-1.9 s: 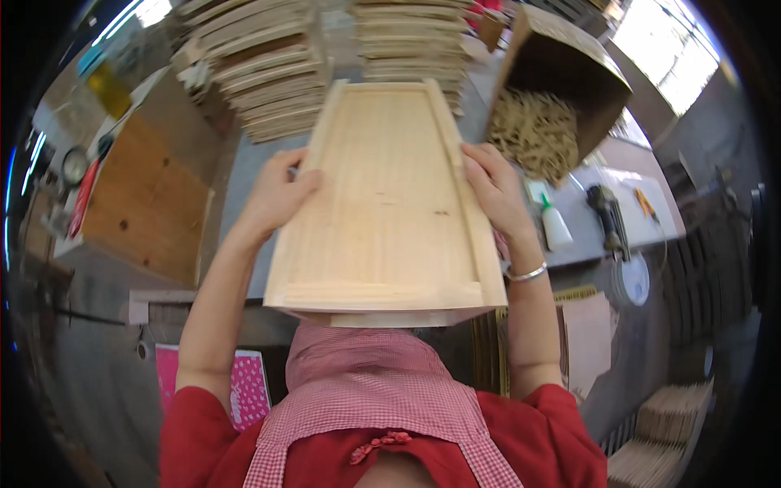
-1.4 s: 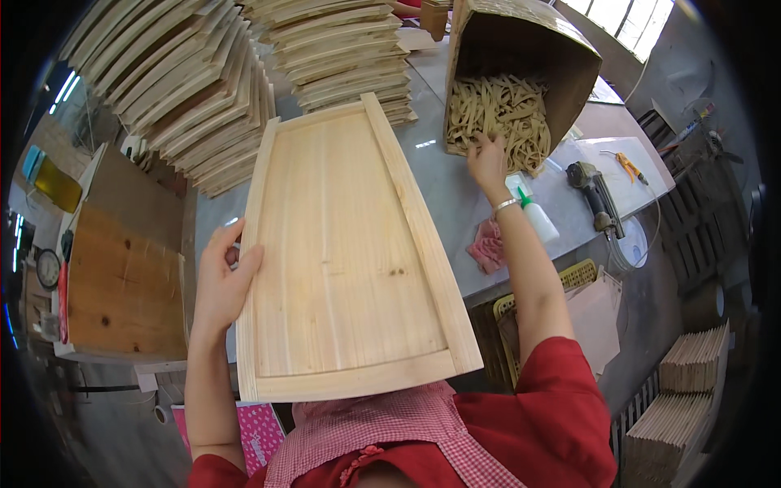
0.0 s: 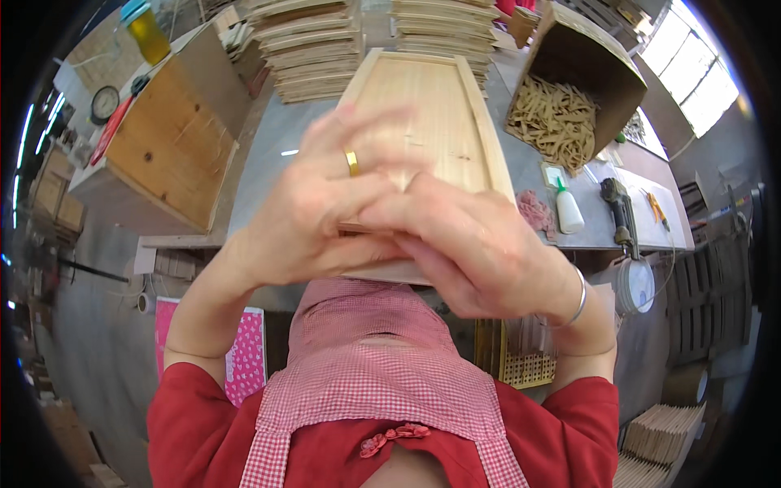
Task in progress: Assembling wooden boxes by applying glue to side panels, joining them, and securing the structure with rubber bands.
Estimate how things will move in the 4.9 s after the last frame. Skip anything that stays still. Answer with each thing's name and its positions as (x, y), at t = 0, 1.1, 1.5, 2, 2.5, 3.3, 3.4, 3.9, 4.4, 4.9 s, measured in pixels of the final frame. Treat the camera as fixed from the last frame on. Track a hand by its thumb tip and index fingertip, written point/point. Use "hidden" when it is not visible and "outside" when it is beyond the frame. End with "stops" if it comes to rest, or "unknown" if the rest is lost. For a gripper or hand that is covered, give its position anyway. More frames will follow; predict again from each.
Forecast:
wooden box: (421, 140) (421, 140) (421, 140) (421, 140) (421, 140) (421, 140) (421, 140) (397, 125) (391, 119) (406, 144)
large tan rubber band: (366, 228) (389, 181) (408, 203) (407, 200) (408, 173) (386, 202) (392, 207) (397, 163) (369, 180) (413, 117)
left hand: (398, 244)/(397, 185) (247, 206)/(233, 220) (261, 241)/(251, 251) (302, 287)/(313, 269) (305, 272)/(310, 254) (499, 235)/(530, 211) (498, 239)/(527, 216) (499, 236)/(526, 213) (345, 238)/(331, 184) (323, 249)/(323, 218)
right hand: (422, 237)/(385, 211) (577, 219)/(584, 241) (558, 261)/(565, 272) (485, 294)/(484, 283) (478, 246)/(476, 224) (495, 234)/(495, 221) (503, 210)/(506, 203) (479, 123)/(486, 127) (401, 167)/(399, 151) (388, 85)/(396, 81)

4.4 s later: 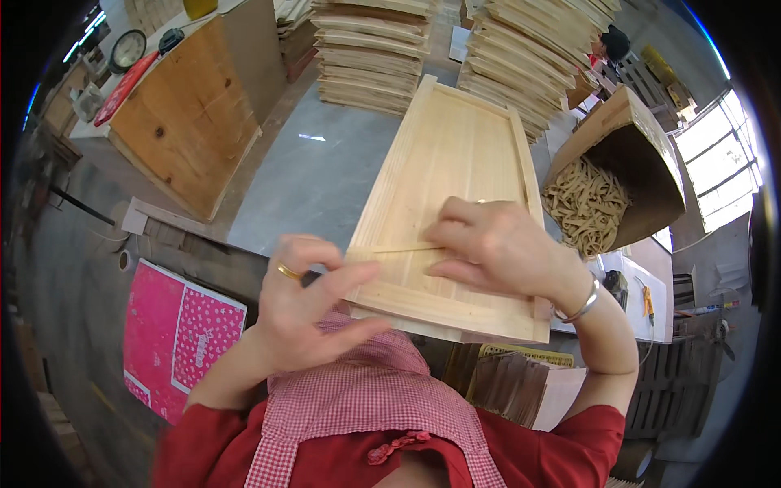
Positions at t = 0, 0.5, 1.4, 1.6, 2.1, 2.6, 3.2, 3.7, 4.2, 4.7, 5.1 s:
wooden box: (454, 195) (455, 218) (456, 214) (457, 214) (454, 235) (454, 235) (454, 235) (454, 235) (454, 235) (452, 215) (458, 217)
large tan rubber band: (409, 249) (472, 193) stops
large tan rubber band: hidden hidden (570, 195) (586, 209) (617, 218) (381, 422) (441, 269) (440, 227) (437, 284) stops
left hand: (377, 323)/(380, 273) (344, 313)/(353, 284) (320, 304)/(322, 260) (319, 295)/(327, 253) (397, 349)/(387, 281) (370, 418)/(384, 408) (292, 292)/(289, 289) (304, 299)/(323, 284) (330, 161)/(334, 158) (428, 127)/(411, 139) (434, 126)/(417, 125)
right hand: (449, 252)/(451, 234) (453, 139)/(461, 135) (562, 207)/(564, 210) (582, 216)/(582, 219) (545, 263)/(550, 257) (412, 423)/(418, 420) (552, 330)/(553, 338) (483, 330)/(486, 331) (570, 250)/(571, 236) (527, 157)/(527, 170) (523, 161)/(528, 172)

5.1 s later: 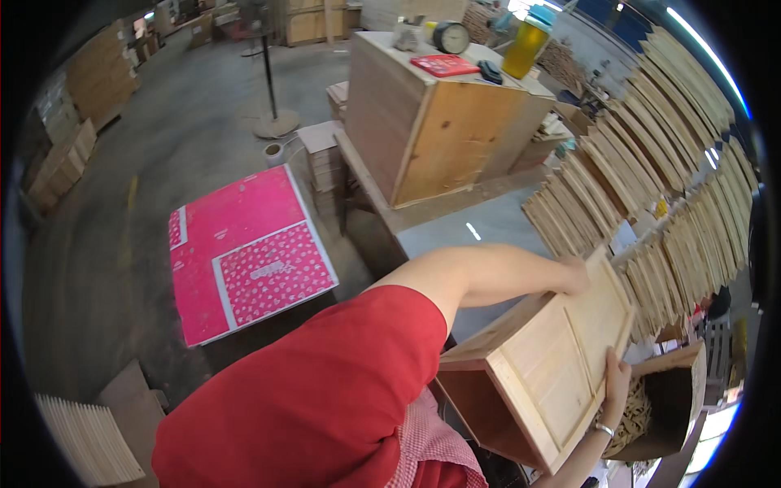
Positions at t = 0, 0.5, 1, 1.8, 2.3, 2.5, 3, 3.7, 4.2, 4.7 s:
wooden box: (549, 360) (611, 319) (592, 309) (561, 268) (652, 394) (652, 388) (568, 249) (583, 257) (593, 295) (603, 348)
large tan rubber band: (578, 348) (578, 348) (578, 348) (503, 327) (533, 343) (535, 335) (579, 244) stops
pink cloth: (542, 450) (542, 450) (542, 450) (542, 450) (542, 450) (542, 450) (554, 434) hidden hidden hidden
left hand: (582, 291)/(570, 281) (649, 258)/(624, 240) (590, 278)/(576, 258) (665, 273)/(677, 218) (679, 348)/(676, 345) (680, 340)/(675, 338) (606, 91)/(606, 102) (581, 74)/(576, 81) unknown
right hand: (611, 354)/(605, 365) (662, 378)/(669, 375) (607, 373)/(630, 370) (566, 356)/(547, 360) (623, 348)/(607, 351) (606, 355)/(593, 359) (537, 412)/(551, 406) (591, 307)/(583, 305) (566, 402)/(569, 400) (548, 436)/(561, 429)

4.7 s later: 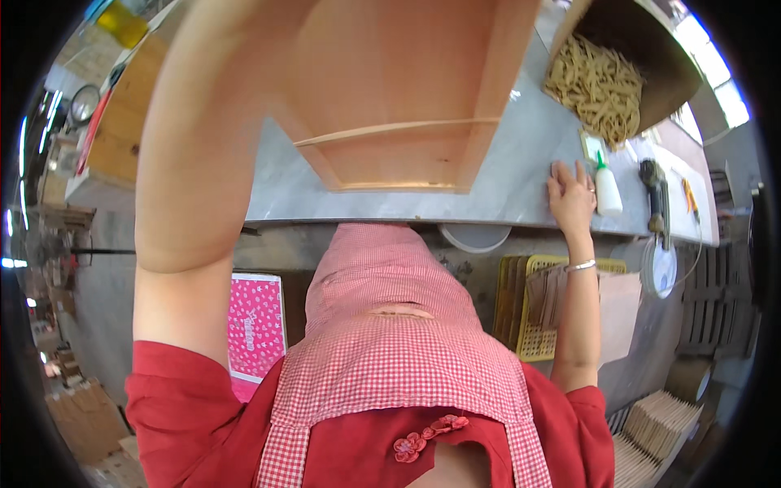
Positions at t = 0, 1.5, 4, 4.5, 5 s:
wooden box: (397, 85) (395, 50) (388, 114) (351, 97) (348, 92)
large tan rubber band: (397, 126) (366, 95) (386, 101) (378, 107) (378, 107)
pink cloth: hidden (563, 191) (563, 191) (529, 193) (464, 181)
left hand: outside (331, 33)/(336, 46) (286, 53)/(296, 53) (268, 85)/(266, 88) (271, 85)/(265, 81)

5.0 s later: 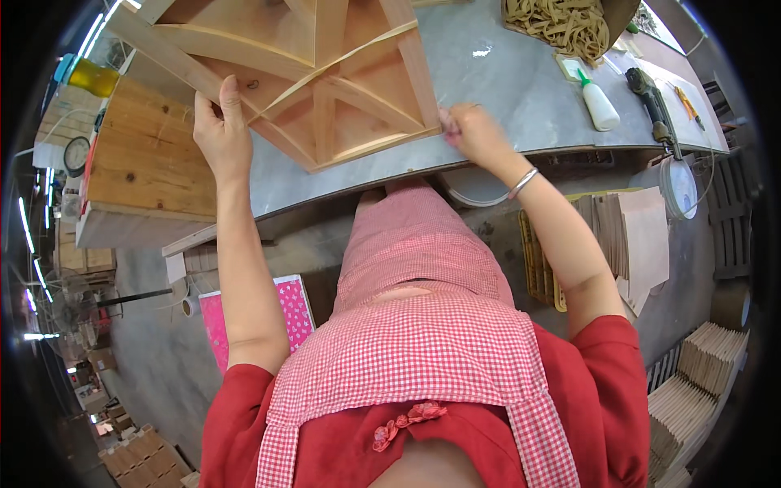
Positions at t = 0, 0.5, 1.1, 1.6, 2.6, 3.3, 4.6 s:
wooden box: (305, 67) (306, 65) (278, 54) (276, 52) (362, 34) (262, 22) outside
large tan rubber band: (372, 145) (372, 145) (410, 101) (412, 118) (353, 154) (353, 154) hidden
pink cloth: (449, 127) (478, 122) (530, 108) stops
left hand: (231, 79)/(229, 80) (230, 78)/(228, 79) (413, 167)/(408, 139) (427, 164)/(413, 141) (329, 171)/(314, 157) (223, 134)/(199, 119) outside
right hand: (446, 139)/(455, 122) (472, 103)/(481, 97) (422, 103)/(431, 112) (435, 105)/(437, 107) (455, 47)/(451, 42) unknown

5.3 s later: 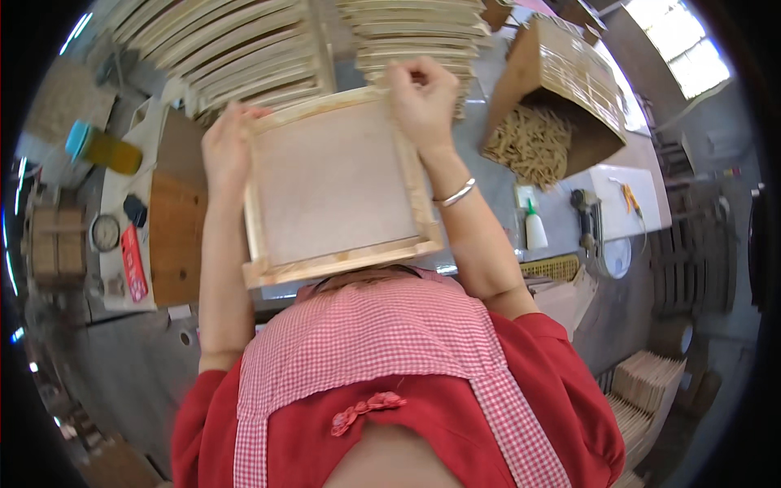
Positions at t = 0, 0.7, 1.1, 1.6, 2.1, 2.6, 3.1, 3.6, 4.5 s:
wooden box: (336, 189) (334, 195) (333, 196) (336, 183) (342, 179) (354, 184) (343, 183) (332, 192) (344, 217)
small tan rubber band: hidden hidden hidden hidden (527, 105) (496, 122) (478, 190) (462, 199) (335, 196)
small tan rubber band: hidden hidden hidden hidden (528, 106) (496, 123) (474, 176) (474, 176) hidden
left hand: (236, 101)/(261, 114) (218, 111)/(240, 127) (224, 109)/(246, 125) (233, 102)/(255, 116) (244, 92)/(270, 103) (251, 88)/(277, 98) (242, 91)/(267, 102) (218, 106)/(238, 120) (342, 154)/(344, 99)
right hand: (392, 64)/(392, 76) (501, 138)/(505, 143) (505, 137)/(507, 140) (520, 104)/(519, 106) (521, 111)/(525, 118) (505, 111)/(512, 117) (503, 153)/(505, 146) (461, 201)/(461, 201) (404, 200)/(380, 185)

